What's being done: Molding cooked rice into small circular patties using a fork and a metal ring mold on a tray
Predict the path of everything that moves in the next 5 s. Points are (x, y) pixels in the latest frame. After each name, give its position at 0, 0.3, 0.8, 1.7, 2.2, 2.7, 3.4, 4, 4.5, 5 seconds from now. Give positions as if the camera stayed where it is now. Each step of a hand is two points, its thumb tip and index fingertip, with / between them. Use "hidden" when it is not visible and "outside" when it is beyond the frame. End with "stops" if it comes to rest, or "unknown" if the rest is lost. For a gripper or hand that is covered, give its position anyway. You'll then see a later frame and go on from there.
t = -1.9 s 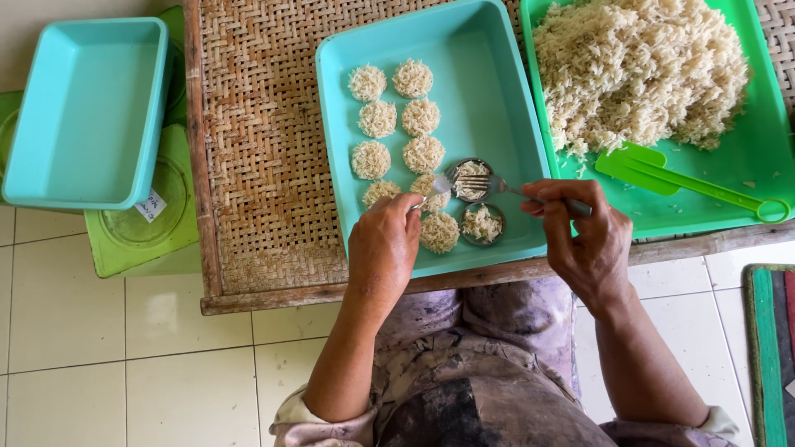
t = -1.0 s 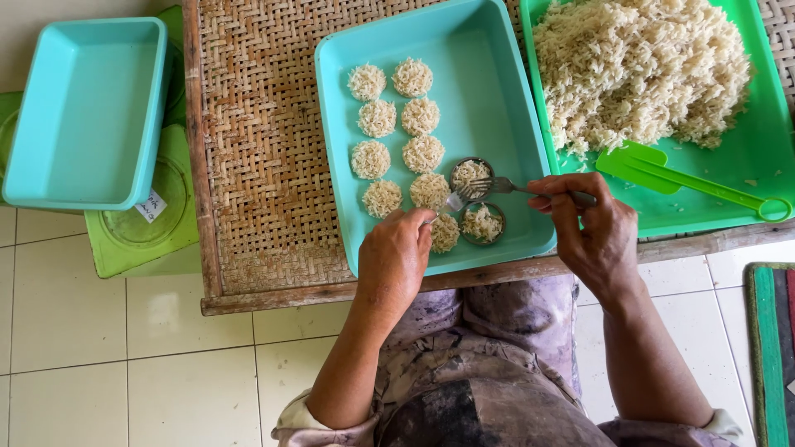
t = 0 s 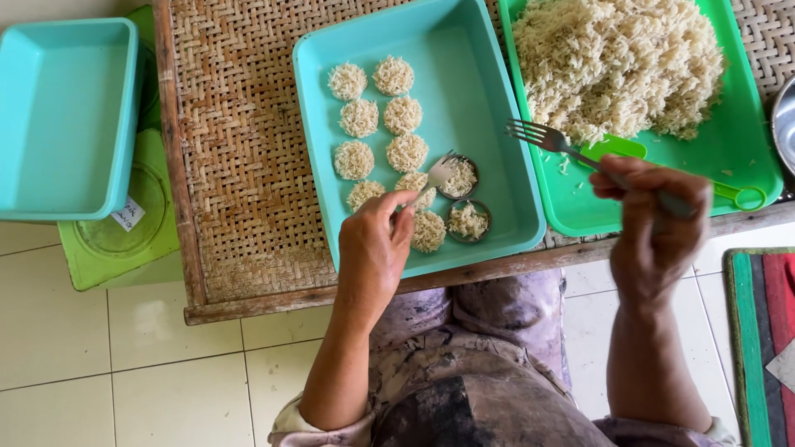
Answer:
metal fork: (594, 164) (461, 204) (412, 196) (409, 200) (409, 201) (416, 206) (388, 202) (390, 208) (398, 211) (397, 213)
metal fork: (420, 194) (476, 201) (433, 191) (432, 192) (432, 194) (437, 198) (404, 195) (404, 206) stops
green plastic spatula: (662, 174) (662, 174) (658, 179) (671, 205) (619, 187) (607, 160) (576, 193) (511, 196) (509, 195) (516, 197)
left hand: (412, 215)/(412, 192) (464, 211)/(468, 219) (429, 212)/(430, 217) (424, 215)/(423, 215) (424, 217)/(424, 213) (429, 215)/(427, 223) (401, 211)/(399, 212) (402, 221)/(402, 223) stops
right hand: (632, 183)/(645, 179) (475, 251)/(466, 246) (659, 202)/(675, 161) (686, 224)/(684, 199) (622, 204)/(624, 175) (597, 174)/(603, 147) (582, 217)/(580, 180) (537, 213)/(520, 197) stops

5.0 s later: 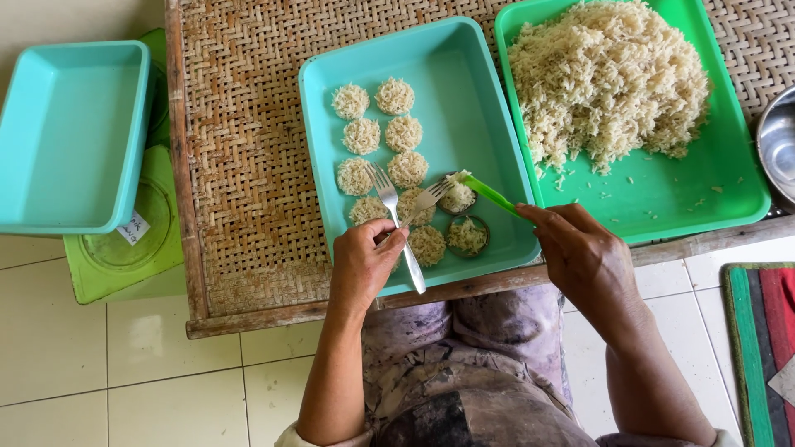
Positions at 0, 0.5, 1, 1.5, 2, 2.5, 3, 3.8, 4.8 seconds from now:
metal fork: (396, 223) (401, 216) (414, 202) (563, 194) (532, 203) (513, 187) (516, 186) (499, 186) (499, 200)
metal fork: (409, 217) (415, 208) (439, 191) (407, 218) (418, 215) (419, 222) (412, 216) (418, 209) (417, 223)
green plastic spatula: (514, 209) (650, 189) stops
left hand: (406, 232)/(404, 232) (411, 226)/(408, 225) (431, 211)/(435, 205) (393, 236)/(395, 221) (405, 232)/(408, 219) (408, 237)/(410, 224) (396, 231)/(402, 218) (406, 223)/(410, 212) (403, 238)/(408, 225)
right hand: (539, 224)/(516, 211) (627, 204)/(634, 181) (472, 238)/(466, 221) (645, 193)/(648, 185) (554, 198)/(555, 197) (538, 188)/(535, 190) (538, 184)/(533, 187) (513, 188)/(508, 191) (521, 201)/(515, 203)

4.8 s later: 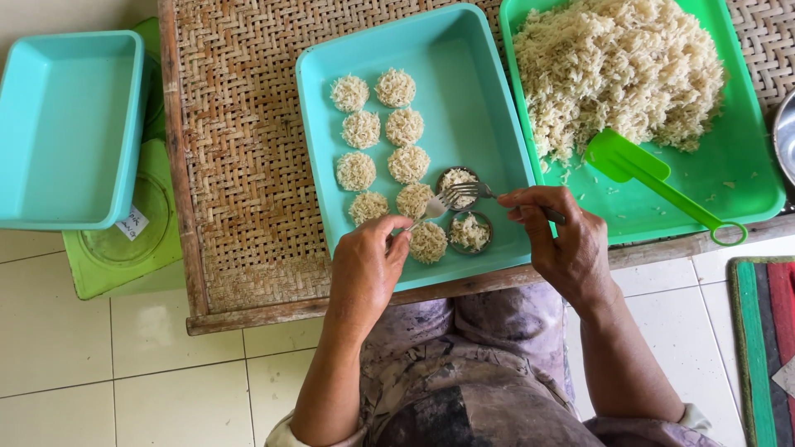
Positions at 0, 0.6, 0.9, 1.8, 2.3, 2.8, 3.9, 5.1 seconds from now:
metal fork: (502, 199) (520, 196) (508, 202) (497, 203) (490, 196) (502, 193) (532, 188) (641, 141)
left hand: (404, 236)/(408, 223) (408, 241)/(412, 228) (409, 244)/(413, 231) (402, 238)/(407, 225) (390, 238)/(392, 224) (402, 232)/(405, 219) (413, 231)/(417, 220) (406, 248)/(406, 233)
right hand: (524, 200)/(518, 201) (541, 195)/(534, 196) (530, 200)/(524, 202) (516, 203)/(507, 205) (503, 200)/(493, 200) (525, 195)/(515, 195) (555, 185)/(548, 189) (676, 143)/(679, 138)

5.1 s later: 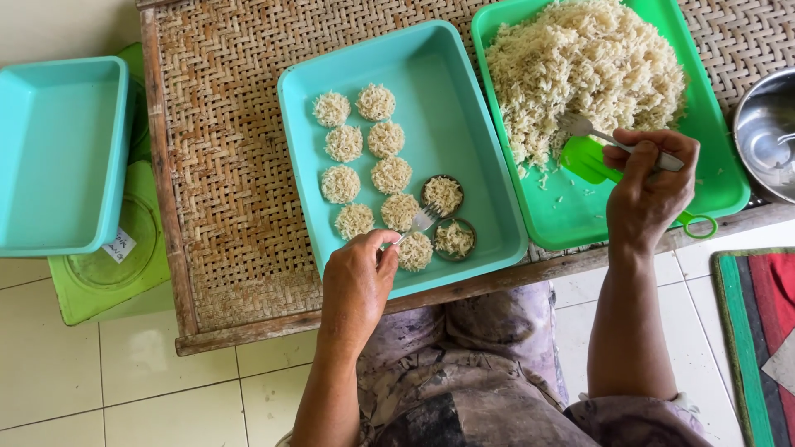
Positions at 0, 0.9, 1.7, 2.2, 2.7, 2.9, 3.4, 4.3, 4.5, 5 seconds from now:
metal fork: (615, 142) (492, 199) (498, 200) (497, 203) (496, 185) (485, 190) (501, 188) (489, 204) (483, 205) (472, 199)
metal fork: (406, 233) (397, 220) (397, 225) (400, 235) (396, 229) (395, 221) (393, 222) (393, 228) stops
left hand: (394, 253)/(393, 238) (385, 237)/(388, 224) (388, 241)/(392, 229) (391, 250)/(393, 238) (385, 242)/(389, 230) (384, 233)/(387, 222) (381, 236)/(386, 223) (383, 241)/(387, 230) stops
right hand: (648, 142)/(650, 138) (502, 206)/(495, 206) (521, 197)/(513, 200) (519, 200)/(511, 203) (525, 181)/(512, 187) (508, 188)/(500, 190) (526, 184)/(516, 188) (510, 201)/(502, 205) (503, 204)/(495, 207) (491, 204)/(480, 204)

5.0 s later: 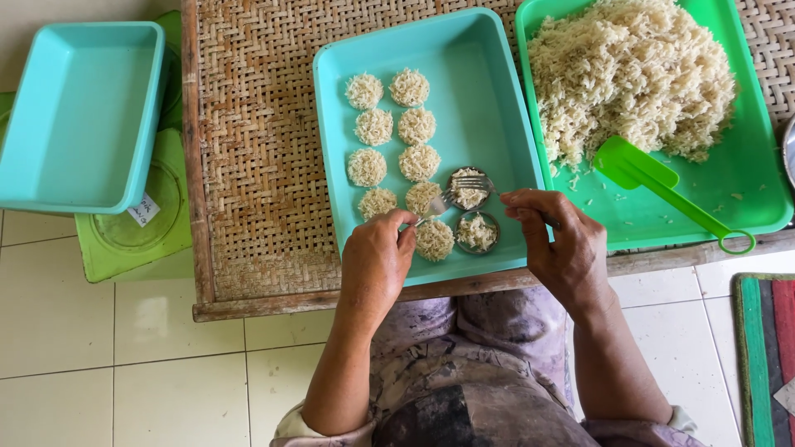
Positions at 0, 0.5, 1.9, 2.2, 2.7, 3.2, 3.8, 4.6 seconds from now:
metal fork: (504, 195) (514, 200) (488, 203) (513, 194) (506, 179) (508, 180) (526, 191) (529, 238)
metal fork: (420, 221) (421, 218) (398, 216) (408, 217) (414, 202) (416, 204) (417, 207) (428, 255)
left hand: (411, 234)/(414, 223) (412, 232)/(417, 219) (386, 231)/(388, 221) (397, 230)/(399, 218) (403, 216)/(405, 205) (407, 218)/(409, 207) (407, 222)/(410, 211) (418, 269)/(417, 255)
right hand: (523, 201)/(512, 200) (534, 204)/(525, 205) (498, 208)/(490, 205) (535, 197)/(524, 198) (524, 186)/(514, 183) (521, 186)/(512, 187) (537, 197)/(528, 193) (560, 236)/(562, 234)

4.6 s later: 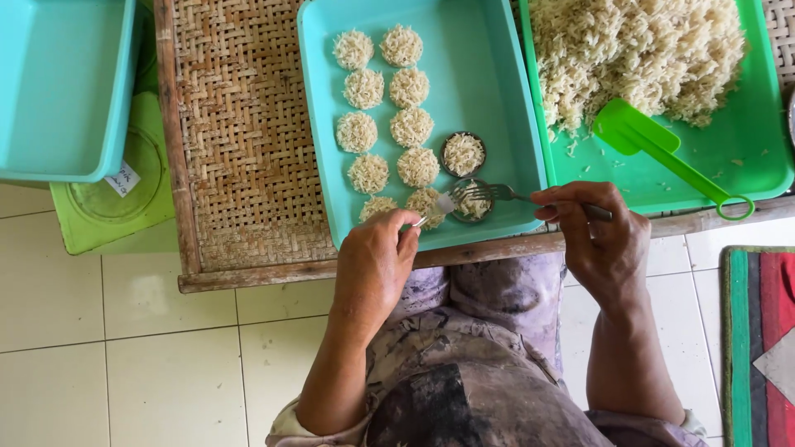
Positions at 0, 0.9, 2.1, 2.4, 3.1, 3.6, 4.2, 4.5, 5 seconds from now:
metal fork: (529, 200) (548, 207) (547, 198) (530, 204) (533, 203) (519, 207) (531, 201) stops
left hand: (414, 235)/(412, 220) (422, 235)/(419, 225) (419, 240)/(417, 231) (422, 241)/(421, 228) (420, 234)/(424, 224) (394, 238)/(398, 225) (410, 234)/(414, 224) (416, 239)/(414, 224) (423, 234)/(421, 224)
right hand: (561, 198)/(563, 195) (589, 204)/(591, 199) (574, 197)/(579, 194) (556, 204)/(555, 200) (558, 199)/(550, 203) (546, 200)/(539, 206) (559, 192)/(546, 198) (556, 199)/(559, 195) (561, 207)/(565, 206)

